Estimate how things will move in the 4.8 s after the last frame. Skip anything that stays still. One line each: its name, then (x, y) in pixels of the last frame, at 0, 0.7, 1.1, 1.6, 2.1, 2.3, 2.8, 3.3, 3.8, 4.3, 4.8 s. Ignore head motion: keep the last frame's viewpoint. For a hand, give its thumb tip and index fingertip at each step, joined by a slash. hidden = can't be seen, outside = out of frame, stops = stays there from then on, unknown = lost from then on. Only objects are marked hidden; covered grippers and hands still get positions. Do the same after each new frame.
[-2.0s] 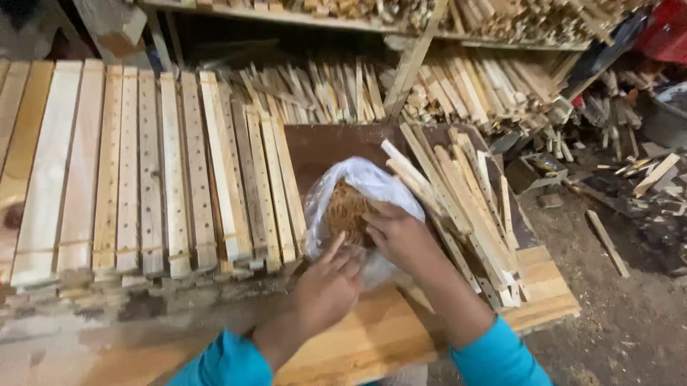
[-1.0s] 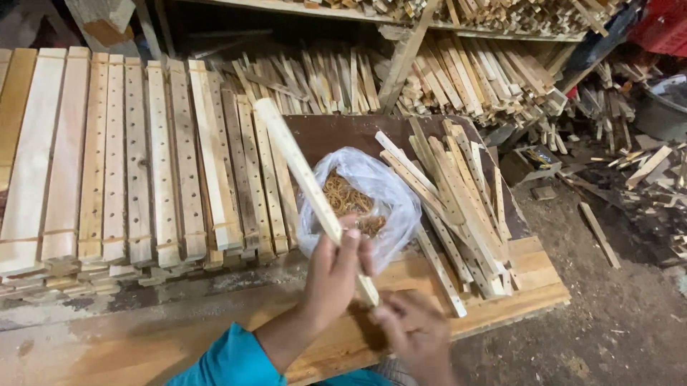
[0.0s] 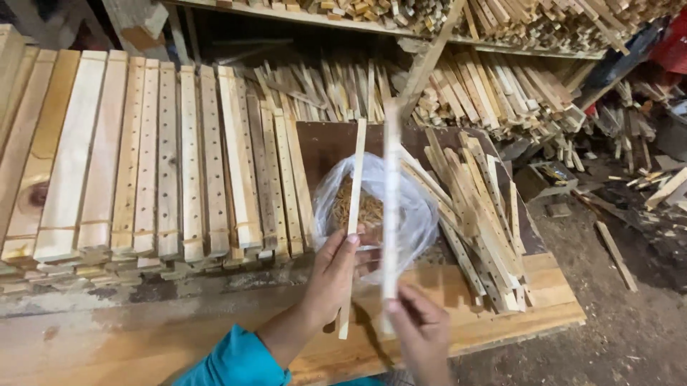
pair of pale wooden sticks: (352, 227) (350, 215) (351, 218) (329, 242) (323, 250) (327, 261) (331, 267) (339, 276) (338, 295) (338, 282) (342, 277)
left hand: (355, 238)/(369, 230) (347, 231)/(360, 228) (349, 233)/(363, 230) (328, 213)/(343, 201) (323, 210)/(336, 221) (332, 211)/(346, 235) (340, 224)/(353, 238) (364, 251)/(360, 243) (371, 246)/(365, 273) (354, 230)/(361, 252) (363, 232)/(361, 263)
right hand: (385, 307)/(382, 287) (362, 299)/(360, 273) (364, 295)/(343, 288) (329, 344)/(321, 314) (337, 327)/(331, 331) (384, 228)/(385, 221) (392, 221)/(390, 215) (410, 233)/(408, 247) (390, 198)/(390, 191) (411, 190)/(416, 228) (402, 191)/(404, 175)

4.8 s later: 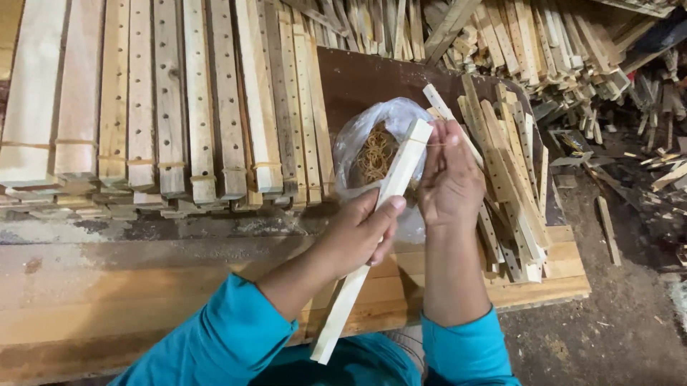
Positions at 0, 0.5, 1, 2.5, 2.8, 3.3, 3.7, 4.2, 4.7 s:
pair of pale wooden sticks: (371, 240) (368, 253) (367, 247) (351, 236) (358, 238) (356, 240) (358, 245) (360, 257) (358, 249)
left hand: (402, 193)/(394, 227) (403, 212)/(394, 233) (402, 207)/(395, 227) (382, 172)/(375, 190) (393, 204)/(386, 202) (396, 212)/(389, 207) (394, 218)/(391, 216) (395, 193)/(402, 210) (385, 180)/(397, 200)
right hand: (449, 148)/(450, 129) (435, 155)/(428, 141) (429, 159)/(426, 140) (428, 178)/(428, 173) (404, 198)/(404, 194) (402, 206)/(398, 209) (449, 186)/(439, 188) (409, 152)/(412, 134) (426, 148)/(427, 187)

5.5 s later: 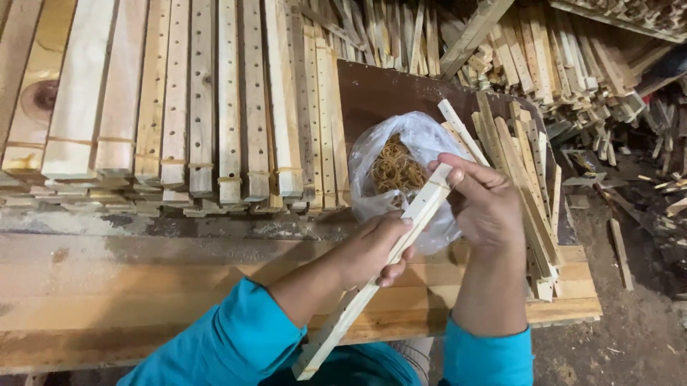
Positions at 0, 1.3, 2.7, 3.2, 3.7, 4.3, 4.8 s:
pair of pale wooden sticks: (375, 270) (397, 215) hidden hidden hidden hidden hidden
thin drilled wooden stick: hidden hidden hidden hidden hidden (509, 164) (397, 195)
left hand: (412, 214)/(416, 240) (387, 192)/(402, 177) (387, 247)/(391, 244) (455, 265)/(458, 260) (422, 249)/(433, 207) (430, 241)/(433, 213) (405, 203)/(407, 200)
right hand: (454, 174)/(452, 156) (406, 265)/(400, 250) (534, 206)/(526, 214) (508, 201)/(536, 215) (518, 221)/(525, 214) (508, 232)/(516, 242) (439, 298)/(450, 280)

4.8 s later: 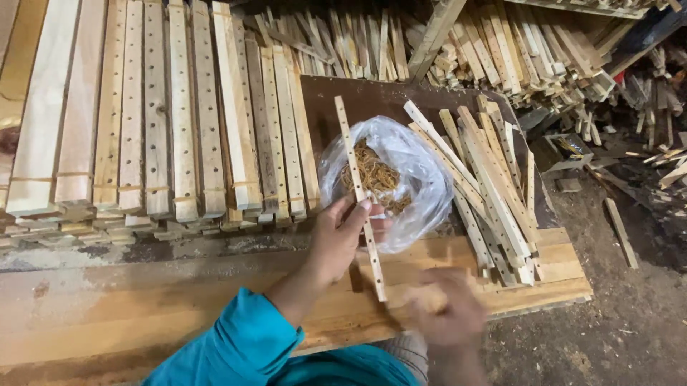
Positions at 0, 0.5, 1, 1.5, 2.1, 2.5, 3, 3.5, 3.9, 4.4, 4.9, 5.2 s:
thin drilled wooden stick: (361, 198) (373, 203) (376, 206) (377, 203) (363, 190) (368, 179) (371, 188) (377, 190) (382, 193) (337, 223) (340, 234) (344, 240)
thin drilled wooden stick: hidden hidden (496, 172) (510, 150) (375, 186) (379, 184) (380, 195) (385, 191) (390, 193) (345, 221) (349, 233) (352, 239)
left hand: (367, 205)/(373, 201) (381, 211)/(381, 203) (383, 216)/(389, 214) (383, 214)/(390, 214) (373, 205)/(379, 192) (377, 205)/(381, 191) (381, 211)/(390, 200) (385, 215)/(392, 205) (388, 218)/(397, 212) (337, 181)/(350, 205) (344, 180)/(354, 203) (368, 195)/(366, 202)
right hand: (410, 293)/(419, 275) (512, 235)/(523, 225) (477, 249)/(496, 219) (507, 235)/(508, 234) (392, 270)/(402, 241) (384, 278)/(395, 249) (393, 280)/(389, 243) (387, 273)/(387, 240) (383, 276)/(395, 239) (358, 309)/(362, 265) (401, 198)/(397, 190) (405, 201)/(401, 195)

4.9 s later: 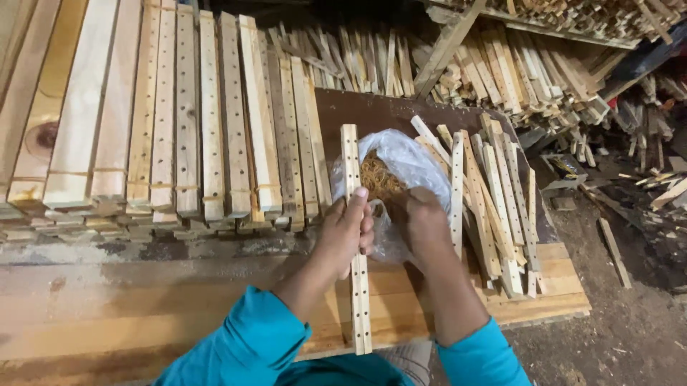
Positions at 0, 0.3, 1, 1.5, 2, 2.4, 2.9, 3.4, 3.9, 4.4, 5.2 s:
thin drilled wooden stick: (352, 239) (356, 246) (357, 248) (368, 268) (367, 268) (367, 258) (371, 263) (371, 274) (374, 262) (385, 231) (353, 254)
thin drilled wooden stick: (361, 239) (363, 245) (365, 249) (376, 271) (375, 271) (376, 259) (378, 265) (378, 277) (382, 265) (389, 238) (361, 254)
left hand: (358, 187)/(365, 211) (380, 203)/(376, 210) (381, 223)/(377, 224) (396, 216)/(397, 232) (395, 216)/(394, 233) (389, 207)/(396, 220) (399, 224)/(402, 236) (401, 231)/(403, 242) (401, 231)/(397, 243) (369, 195)/(421, 215) (360, 194)/(364, 202)
right hand: (409, 208)/(406, 200) (412, 212)/(409, 205) (422, 218)/(416, 229) (432, 173)/(440, 154) (423, 161)/(416, 176) (478, 156)/(464, 160) (427, 165)/(428, 154) (428, 176)/(418, 167) (412, 184)/(411, 166) (462, 167)/(454, 169) (420, 239)/(410, 229)

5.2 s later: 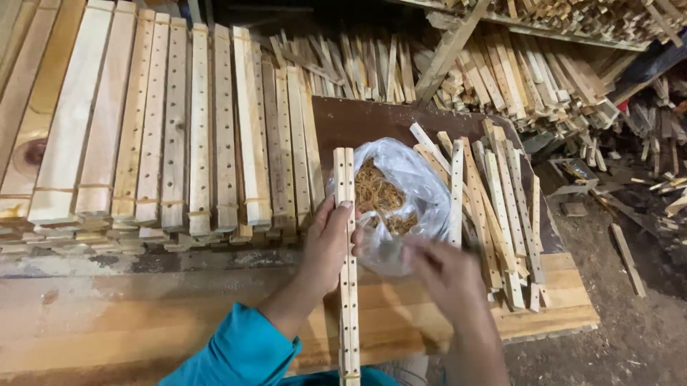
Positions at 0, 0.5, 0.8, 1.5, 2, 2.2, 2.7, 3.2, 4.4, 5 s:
thin drilled wooden stick: (343, 268) (345, 274) (345, 277) (346, 279) (351, 289) (350, 293) (350, 292) (354, 297) (343, 274) hidden
thin drilled wooden stick: (352, 268) (354, 274) (354, 279) (354, 280) (359, 292) (357, 296) (357, 295) (362, 300) (353, 273) hidden
left hand: (350, 206)/(355, 215) (374, 222)/(369, 228) (379, 232)/(370, 226) (375, 234)/(371, 225) (387, 232)/(389, 237) (390, 234)/(393, 245) (380, 224)/(384, 238) (392, 236)/(391, 250) (337, 204)/(356, 199) (340, 266)/(332, 242)
right hand: (414, 252)/(404, 242) (417, 224)/(412, 216) (407, 224)/(405, 216) (391, 241)/(388, 241) (416, 213)/(416, 192) (404, 204)/(403, 190) (429, 207)/(428, 240) (427, 205)/(424, 191) (353, 306)/(363, 314) (312, 169)/(318, 181)

